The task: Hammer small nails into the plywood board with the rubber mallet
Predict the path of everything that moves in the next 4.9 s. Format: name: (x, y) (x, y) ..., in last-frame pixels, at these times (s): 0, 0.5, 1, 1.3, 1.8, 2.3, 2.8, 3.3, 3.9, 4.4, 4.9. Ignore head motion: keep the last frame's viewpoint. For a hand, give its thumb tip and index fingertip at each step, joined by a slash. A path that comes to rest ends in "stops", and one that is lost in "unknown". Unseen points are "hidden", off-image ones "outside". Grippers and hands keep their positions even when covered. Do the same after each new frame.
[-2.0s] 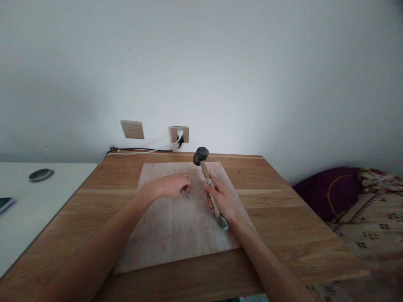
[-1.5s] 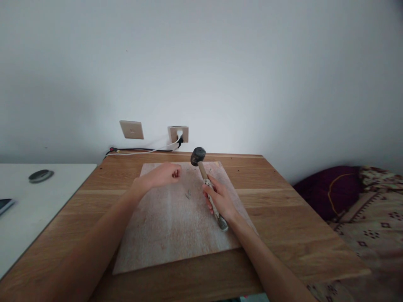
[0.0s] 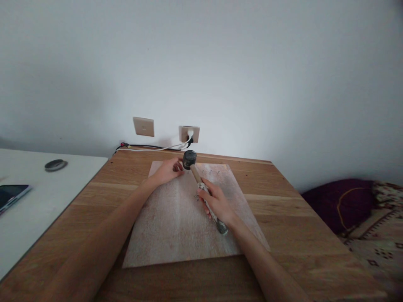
rubber mallet: (203, 189) (201, 191) (213, 184) (222, 183) (219, 183) (216, 185) (214, 186) (207, 187) (194, 191) (201, 189) (218, 181)
small metal nail: hidden hidden hidden (205, 190) (181, 166) (178, 167) (176, 167) (178, 168) stops
left hand: (183, 173)/(184, 165) (182, 172)/(185, 165) (183, 173)/(187, 167) (196, 191)/(203, 196) (178, 172)/(182, 171) (176, 171)/(177, 170) (174, 171)/(176, 172) (177, 171)/(179, 167) (176, 172)/(179, 165) (172, 169)/(175, 162) (194, 199)/(198, 201)
right hand: (195, 190)/(192, 184) (194, 193)/(192, 181) (206, 185)/(203, 176) (216, 180)/(215, 178) (214, 182)/(213, 180) (210, 183)/(210, 182) (208, 184)/(208, 185) (198, 187)/(197, 185) (185, 193)/(182, 184) (191, 189)/(190, 182) (211, 179)/(211, 177)

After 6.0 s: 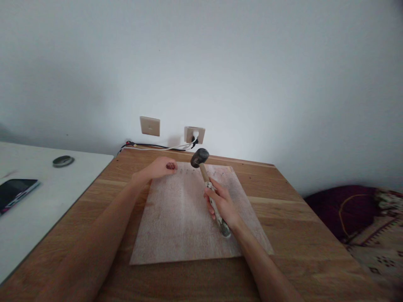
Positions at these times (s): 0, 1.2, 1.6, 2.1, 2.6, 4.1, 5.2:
rubber mallet: (211, 189) (221, 214) (227, 220) (210, 214) (255, 220) (255, 220) (229, 218)
plywood board: (197, 207) (196, 207) (194, 208) (197, 209) (237, 215) (203, 208) (199, 212)
left hand: (175, 172)/(176, 172) (175, 173)/(178, 166) (175, 172)/(178, 167) (165, 161)/(164, 162) (198, 170)/(196, 170) (178, 162)/(173, 166) (189, 174)/(188, 167)
right hand: (202, 188)/(200, 184) (210, 207)/(209, 201) (220, 211)/(218, 203) (214, 219)/(214, 205) (266, 246)/(263, 230) (258, 226)/(253, 217) (229, 209)/(226, 208)

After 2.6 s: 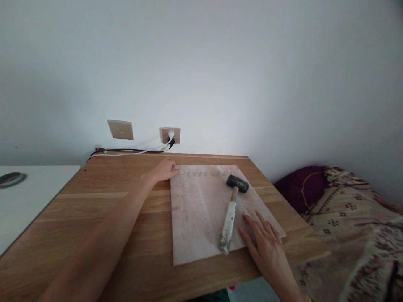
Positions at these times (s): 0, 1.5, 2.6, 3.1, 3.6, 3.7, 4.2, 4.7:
rubber mallet: (232, 210) (232, 210) (210, 213) stops
plywood board: (216, 208) (185, 208) (180, 212) stops
left hand: (177, 171)/(176, 171) (155, 166)/(151, 170) (168, 176)/(167, 169) (156, 172)/(163, 170) (158, 174)/(163, 175) (159, 173)/(163, 174) (164, 174)/(167, 174) (164, 174)/(168, 175)
right hand: (241, 232)/(239, 218) (232, 215)/(229, 208) (207, 204)/(205, 203) (209, 159)/(207, 155) (205, 171)/(203, 166) (206, 171)/(203, 167) (210, 171)/(202, 169) (205, 174)/(199, 171)

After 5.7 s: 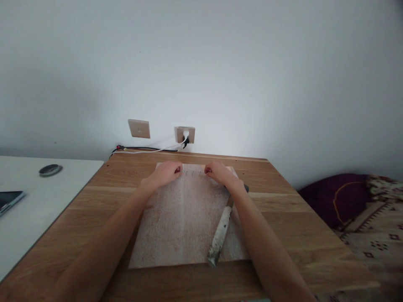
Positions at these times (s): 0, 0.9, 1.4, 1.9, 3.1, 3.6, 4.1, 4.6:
left hand: (180, 173)/(180, 174) (186, 173)/(187, 176) (187, 173)/(187, 176) (188, 174)/(186, 175) (187, 174)/(187, 175) (189, 174)/(188, 174) (189, 166)/(186, 168) (192, 161)/(198, 163)
right hand: (209, 173)/(204, 174) (201, 171)/(195, 172) (194, 172)/(191, 174) (197, 169)/(193, 169) (200, 167)/(196, 167) (200, 167)/(196, 167) (200, 165)/(196, 165) (192, 169)/(187, 169)

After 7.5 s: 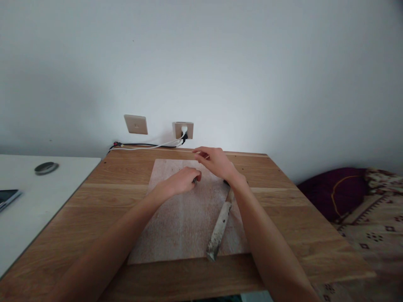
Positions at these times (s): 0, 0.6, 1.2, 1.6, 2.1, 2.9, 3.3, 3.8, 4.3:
left hand: (192, 184)/(198, 185) (191, 183)/(197, 184) (192, 182)/(196, 183) (191, 183)/(194, 182) (188, 186)/(190, 182) (188, 180)/(191, 178) (198, 237)/(201, 234) (156, 258)/(165, 245) (150, 251)/(160, 239)
right hand: (196, 156)/(190, 154) (196, 157)/(190, 155) (195, 157)/(189, 155) (195, 157)/(189, 156) (197, 171)/(191, 170) (198, 169)/(193, 162) (223, 172)/(218, 165) (263, 232)/(260, 224) (255, 242)/(253, 230)

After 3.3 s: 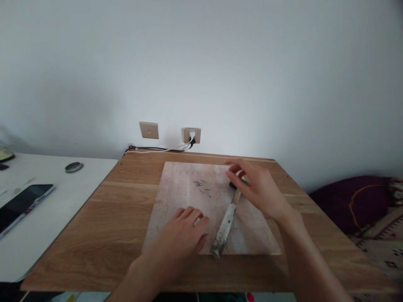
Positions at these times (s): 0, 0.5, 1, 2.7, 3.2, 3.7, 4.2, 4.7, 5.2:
rubber mallet: (230, 213) (230, 213) (230, 213) (230, 213) (230, 213) (230, 213) (230, 213) (229, 222) (164, 202)
plywood board: (204, 205) (206, 205) (203, 204) (148, 193) (149, 193) (158, 195) (199, 217) stops
left hand: (205, 233)/(208, 231) (167, 250)/(175, 239) (162, 243)/(171, 233) unknown
right hand: (229, 173)/(224, 167) (270, 236)/(268, 228) (262, 244)/(260, 234) (193, 233)/(190, 222) (193, 232)/(190, 221) (209, 225)/(203, 220) (269, 245)/(260, 239) (251, 227)/(245, 220) (227, 220)/(220, 218)

